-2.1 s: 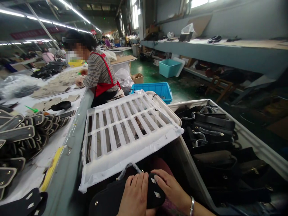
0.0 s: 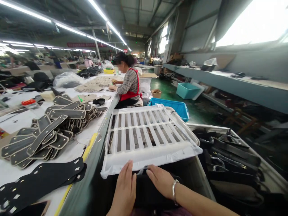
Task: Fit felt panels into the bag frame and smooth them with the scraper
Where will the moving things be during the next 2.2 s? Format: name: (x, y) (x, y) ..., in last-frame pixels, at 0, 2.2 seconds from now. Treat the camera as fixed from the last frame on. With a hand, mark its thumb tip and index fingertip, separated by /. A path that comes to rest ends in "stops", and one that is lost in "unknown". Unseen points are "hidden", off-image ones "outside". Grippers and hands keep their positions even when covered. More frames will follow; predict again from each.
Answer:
black bag with plastic-wrapped handle: (153, 189) (171, 188)
left hand: (133, 177)/(133, 165) (166, 199)/(155, 161)
right hand: (147, 175)/(147, 175) (185, 209)/(176, 193)

